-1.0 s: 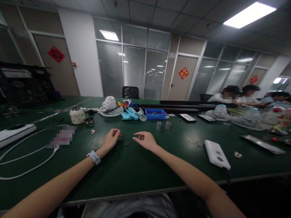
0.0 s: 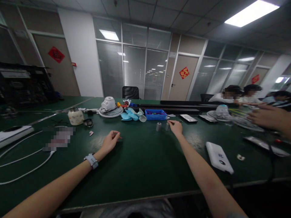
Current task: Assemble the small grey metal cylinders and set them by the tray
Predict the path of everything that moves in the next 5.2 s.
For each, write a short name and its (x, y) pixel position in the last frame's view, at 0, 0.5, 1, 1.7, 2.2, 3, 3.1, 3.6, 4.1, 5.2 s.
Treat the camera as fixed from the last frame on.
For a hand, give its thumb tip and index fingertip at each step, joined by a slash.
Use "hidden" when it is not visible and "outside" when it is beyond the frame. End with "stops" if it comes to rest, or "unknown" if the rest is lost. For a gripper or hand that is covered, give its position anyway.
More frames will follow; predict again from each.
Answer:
grey metal cylinder: (158, 127) (158, 127) (158, 127) (128, 144) (128, 145) (137, 136) (148, 129) (153, 128) (158, 126) (158, 126)
tiny metal fastener: hidden hidden hidden hidden (130, 141) (122, 145) (122, 145) (122, 145) hidden hidden
left hand: (121, 133)/(119, 134) (122, 134)/(120, 135) (122, 134)/(120, 135) (128, 137)/(129, 135) (128, 139)/(128, 139) (123, 139)/(126, 141) (122, 136)/(125, 139) (120, 133)/(121, 135) (122, 135)/(121, 135) (123, 136)/(122, 136)
right hand: (169, 121)/(168, 121) (169, 122)/(168, 121) (159, 125)/(164, 123) (125, 151)/(129, 144) (125, 151)/(129, 144) (136, 141)/(141, 136) (146, 133)/(150, 130) (146, 131)/(150, 122) (116, 161)/(118, 147) (154, 127)/(157, 121)

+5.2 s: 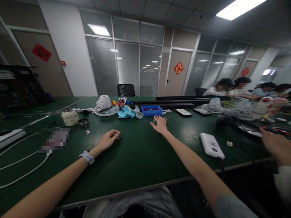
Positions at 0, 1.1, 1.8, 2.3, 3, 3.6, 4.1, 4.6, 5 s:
grey metal cylinder: (165, 121) (140, 127) (125, 140) (127, 139) (136, 134) (167, 121) (163, 121) stops
tiny metal fastener: hidden hidden hidden hidden hidden (121, 144) (121, 144) (130, 135) (136, 129)
left hand: (121, 133)/(120, 133) (121, 132)/(121, 130) (123, 133)/(119, 128) (123, 142)/(124, 136) (118, 129)/(121, 134) (118, 129)/(121, 134) (112, 126)/(109, 126) (114, 131)/(112, 129) (95, 131)/(95, 131)
right hand: (151, 122)/(154, 116) (141, 128)/(143, 122) (122, 146)/(123, 139) (124, 146)/(128, 138) (135, 129)/(134, 136) (163, 119)/(165, 118) (159, 119)/(163, 113) (117, 153)/(115, 144) (138, 132)/(134, 129)

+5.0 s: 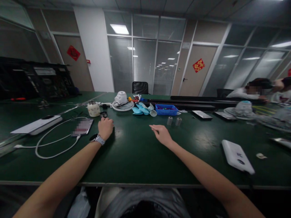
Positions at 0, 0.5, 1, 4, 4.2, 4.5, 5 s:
tiny metal fastener: (150, 126) (183, 116) (178, 116) hidden hidden hidden hidden
right hand: (153, 129)/(148, 126) (184, 118)/(183, 116) (179, 118)/(178, 117) (178, 120)/(179, 115) (176, 121)/(180, 115) (176, 121)/(179, 115) (169, 120)/(171, 114)

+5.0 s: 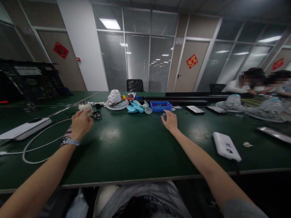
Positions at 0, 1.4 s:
grey metal cylinder: (165, 117) (141, 130)
left hand: (91, 118)/(90, 110) (137, 122)/(133, 118)
right hand: (163, 116)/(165, 110) (138, 135)/(139, 120)

